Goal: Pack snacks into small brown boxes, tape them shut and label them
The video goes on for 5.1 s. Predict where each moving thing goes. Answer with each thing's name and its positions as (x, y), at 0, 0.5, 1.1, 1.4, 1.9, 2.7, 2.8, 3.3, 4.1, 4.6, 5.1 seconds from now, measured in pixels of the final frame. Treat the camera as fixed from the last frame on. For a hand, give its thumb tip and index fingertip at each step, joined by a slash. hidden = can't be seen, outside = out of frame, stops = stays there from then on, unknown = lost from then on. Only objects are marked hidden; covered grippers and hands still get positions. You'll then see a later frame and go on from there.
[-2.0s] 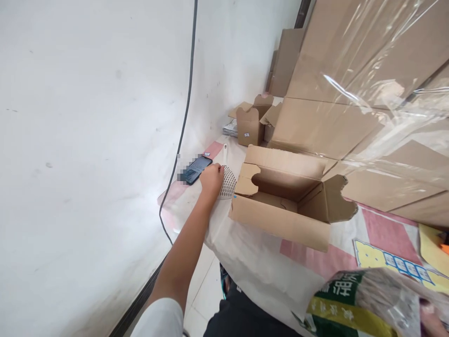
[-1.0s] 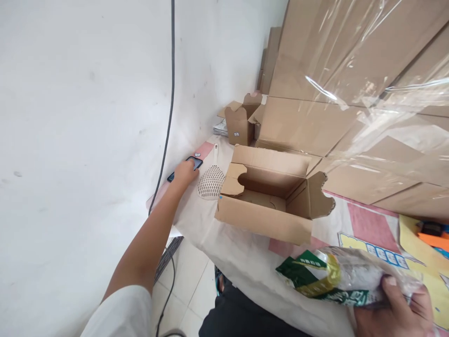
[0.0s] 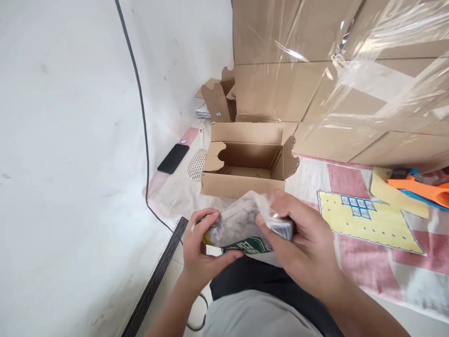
green and clear snack bag: (242, 227) (157, 206) (247, 141) (255, 137) (259, 135) (257, 161) (257, 161) hidden hidden hidden hidden
small brown cardboard box: (246, 164) (246, 164) (241, 174) (243, 173) (248, 170) (256, 165) (257, 166) (258, 162) (257, 162) (259, 165) (263, 164)
orange and blue tape dispenser: (421, 188) (421, 188) (421, 188) (421, 188) (421, 188) (421, 188) (421, 188) (421, 188) outside (446, 195) (439, 210)
left hand: (240, 251)/(219, 214) (146, 223)/(163, 210) (233, 163)/(215, 115) (232, 164)/(217, 132) unknown
right hand: (259, 220)/(276, 230) (288, 204)/(302, 179) (257, 142)/(264, 107) (264, 140)/(276, 115) (270, 129)/(276, 118) (305, 166)/(285, 168) (295, 162)/(284, 159) (301, 135)/(278, 148) (446, 180)/(447, 190) unknown

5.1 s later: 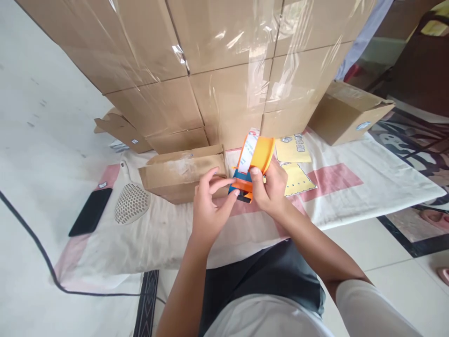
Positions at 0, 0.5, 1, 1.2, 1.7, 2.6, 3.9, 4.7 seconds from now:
orange and blue tape dispenser: (252, 167) (269, 163) (278, 158) (279, 159) (280, 163) (296, 154) (278, 156) (278, 156)
strip of clear tape: hidden hidden hidden hidden (263, 187) (261, 195) (189, 190) (171, 166)
left hand: (236, 191)/(221, 169) (249, 182)/(234, 167) (253, 188)/(236, 181) (255, 190)/(239, 183) (256, 195)/(244, 192) (257, 192)/(244, 191) (193, 196)/(172, 190) (189, 177)/(165, 153)
right hand: (254, 169)/(252, 177) (264, 171)/(261, 176) (273, 159)/(269, 168) (276, 157)/(271, 167) (284, 149)/(279, 166) (301, 140)/(293, 153) (202, 179)/(205, 186) (187, 157)/(190, 158)

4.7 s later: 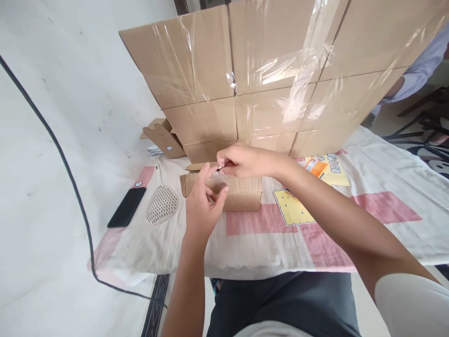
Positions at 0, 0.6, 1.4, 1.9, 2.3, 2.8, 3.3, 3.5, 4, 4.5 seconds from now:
yellow label sheet: (300, 206) (300, 206) (300, 206) (300, 206) (310, 204) (311, 205) (323, 258) (310, 254) (299, 274) (320, 214)
strip of clear tape: (217, 178) (225, 175) (228, 171) (226, 179) stops
left hand: (225, 189)/(209, 164) (224, 192)/(224, 180) (236, 198)/(232, 181) (227, 193)/(223, 174) (230, 179)/(229, 176) (311, 223)/(316, 213) (316, 240)/(321, 236) (301, 240)/(311, 225) (291, 251)/(300, 236) (266, 233)/(266, 229)
right hand: (227, 170)/(231, 171) (229, 169)/(231, 171) (228, 168)/(235, 157) (347, 185)/(349, 188) (338, 198)/(338, 196) (331, 208)/(328, 189) (363, 250)/(357, 232) (337, 245)/(348, 265) (306, 251)/(300, 257) (344, 209)/(340, 199)

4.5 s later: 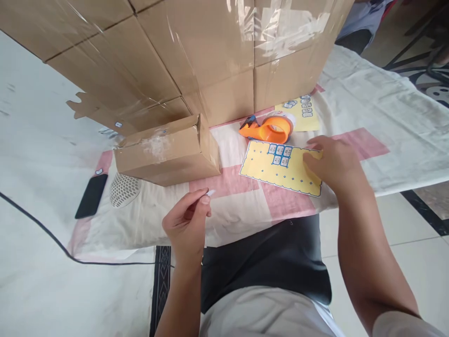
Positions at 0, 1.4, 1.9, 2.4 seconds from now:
small brown cardboard box: (167, 152) (172, 148) (162, 187) hidden
strip of clear tape: (157, 144) (160, 145) (138, 169) hidden
small blue and white label: (210, 192) (212, 161) (230, 201) hidden
left hand: (205, 196)/(206, 192) (142, 160)/(105, 142) (122, 176)/(66, 147) (155, 192)/(133, 167)
right hand: (307, 156)/(305, 146) (209, 179)/(204, 131) (216, 242)/(237, 140) unknown

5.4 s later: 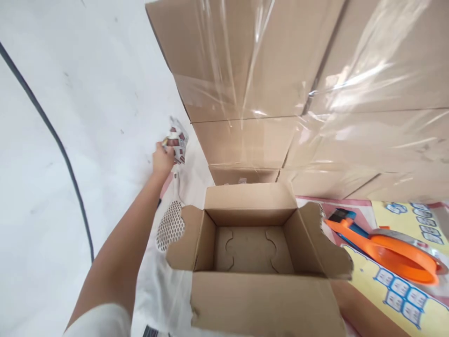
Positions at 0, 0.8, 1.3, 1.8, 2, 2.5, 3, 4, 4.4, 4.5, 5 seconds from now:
orange and blue tape dispenser: (384, 245) (384, 245) (384, 245) (384, 245) (380, 241) outside outside (419, 322) (397, 256) (393, 245) (403, 246)
small brown cardboard box: hidden (273, 265) (269, 268) (267, 255) (269, 249) (273, 259) stops
white and brown snack packet: (175, 142) (267, 262) hidden hidden hidden hidden hidden hidden hidden hidden hidden
left hand: (171, 149)/(166, 147) (219, 280)/(202, 231) (214, 283)/(195, 250) (251, 273)/(255, 259) (259, 264)/(259, 247) outside outside outside outside outside outside

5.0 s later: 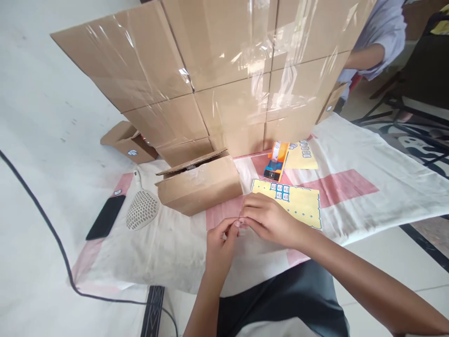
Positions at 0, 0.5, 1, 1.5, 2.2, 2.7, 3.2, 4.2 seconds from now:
yellow label sheet: (288, 203) (288, 203) (288, 203) (288, 203) (284, 205) (263, 243) (251, 231) (288, 213)
strip of clear tape: (239, 225) (189, 170) (192, 171) (197, 167) (196, 171) stops
small blue and white label: hidden hidden hidden hidden hidden hidden (255, 223) (246, 225)
left hand: (236, 220)/(240, 224) (173, 207)/(179, 209) (203, 193)/(199, 180) (205, 191)/(210, 182) (267, 233)/(267, 212) (265, 238)/(248, 207) (252, 226)/(253, 219) (239, 227)/(245, 226)
right hand: (243, 218)/(245, 228) (189, 159)/(194, 162) (194, 168)/(189, 153) (201, 156)/(209, 144) (278, 200)/(280, 186) (263, 224)/(269, 235) (261, 225)/(256, 228) (288, 184)/(291, 190)

